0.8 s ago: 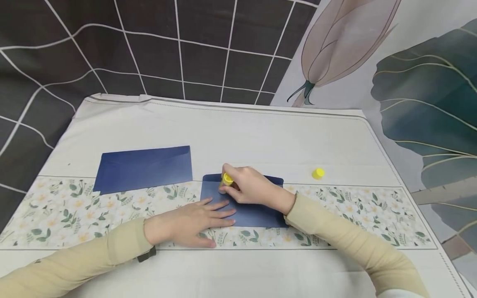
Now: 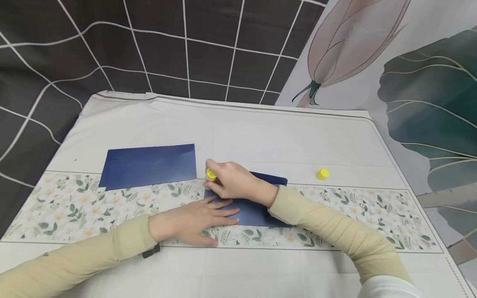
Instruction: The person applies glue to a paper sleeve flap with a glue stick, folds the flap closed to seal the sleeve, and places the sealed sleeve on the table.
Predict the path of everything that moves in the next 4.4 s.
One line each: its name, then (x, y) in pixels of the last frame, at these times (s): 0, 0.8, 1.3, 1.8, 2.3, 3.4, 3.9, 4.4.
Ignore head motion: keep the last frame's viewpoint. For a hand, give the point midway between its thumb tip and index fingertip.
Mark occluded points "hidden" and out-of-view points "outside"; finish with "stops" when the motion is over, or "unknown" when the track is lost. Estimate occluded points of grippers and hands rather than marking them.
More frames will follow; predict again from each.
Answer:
yellow glue stick: (210, 176) (218, 180) (234, 181) (245, 182) (257, 183) (286, 186) (292, 186) (292, 185)
right hand: (209, 180) (217, 182) (231, 184) (243, 185) (255, 185) (285, 187) (292, 187) (293, 186)

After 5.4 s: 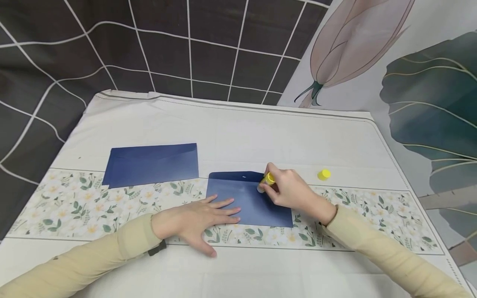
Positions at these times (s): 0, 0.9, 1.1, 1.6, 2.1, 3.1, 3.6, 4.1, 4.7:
yellow glue stick: (267, 181) (248, 180) (243, 179) (228, 178) (212, 176) (234, 178) (251, 178) (267, 173) (280, 163)
right hand: (266, 184) (246, 183) (241, 183) (226, 182) (211, 178) (233, 179) (253, 180) (270, 172) (285, 163)

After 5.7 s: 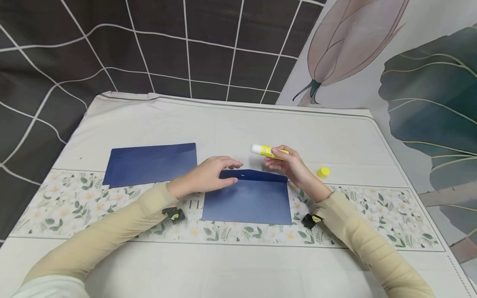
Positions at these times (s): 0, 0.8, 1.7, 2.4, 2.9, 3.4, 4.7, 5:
yellow glue stick: (270, 152) (265, 159) (261, 173) (259, 175) (257, 176) (257, 176) (267, 176) (268, 176)
left hand: (243, 173) (243, 185) (247, 210) (248, 212) unknown
right hand: (276, 152) (271, 159) (266, 171) (264, 173) (262, 175) (262, 176) (272, 175) (272, 175)

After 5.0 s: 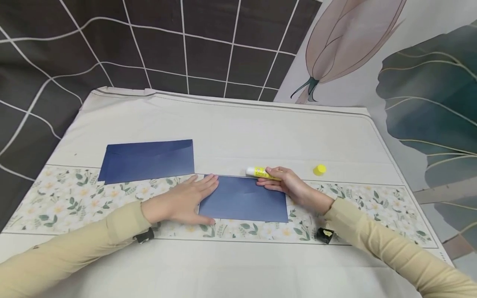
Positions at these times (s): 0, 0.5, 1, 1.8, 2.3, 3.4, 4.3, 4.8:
blue paper envelope: (244, 199) (244, 199) (244, 198) (244, 198) (243, 198) (244, 198) (207, 176) (166, 160)
yellow glue stick: (265, 173) (265, 174) (265, 174) (264, 173) (264, 173) (266, 174) (287, 168) (294, 169)
left hand: (219, 202) (227, 200) (259, 213) (233, 209) (214, 202) (215, 187) (175, 157) (126, 144)
right hand: (269, 172) (269, 172) (269, 173) (269, 172) (269, 172) (270, 174) (296, 170) (302, 172)

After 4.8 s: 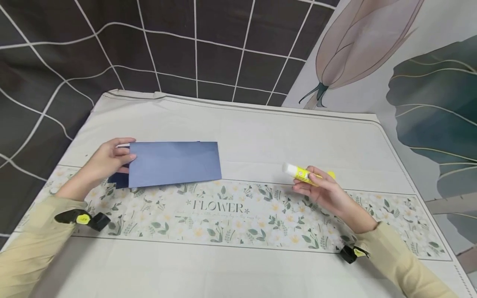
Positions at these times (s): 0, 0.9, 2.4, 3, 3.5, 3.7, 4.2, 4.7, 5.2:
blue paper envelope: (175, 163) (160, 166) stops
yellow glue stick: (303, 175) (302, 178) (271, 160) stops
left hand: (137, 146) (127, 145) (269, 160) (267, 160) (268, 162) (269, 163) (269, 162) (265, 158) (265, 162)
right hand: (312, 178) (309, 181) (281, 164) (287, 167) (290, 168) (291, 169) (289, 171) (288, 163) (289, 168)

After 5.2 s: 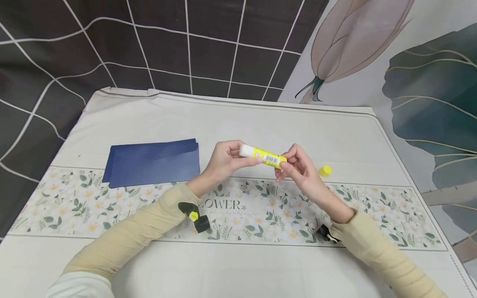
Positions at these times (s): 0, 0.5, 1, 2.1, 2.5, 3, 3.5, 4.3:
yellow glue stick: (264, 156) (262, 156) (264, 160) (266, 161) (263, 160) (252, 153) (254, 163) (254, 166)
left hand: (260, 158) (259, 156) (262, 161) (261, 164) (262, 159) (260, 153) (262, 163) (263, 168)
right hand: (285, 163) (281, 168) (285, 164) (287, 171) (282, 175) (280, 173) (320, 165) (326, 169)

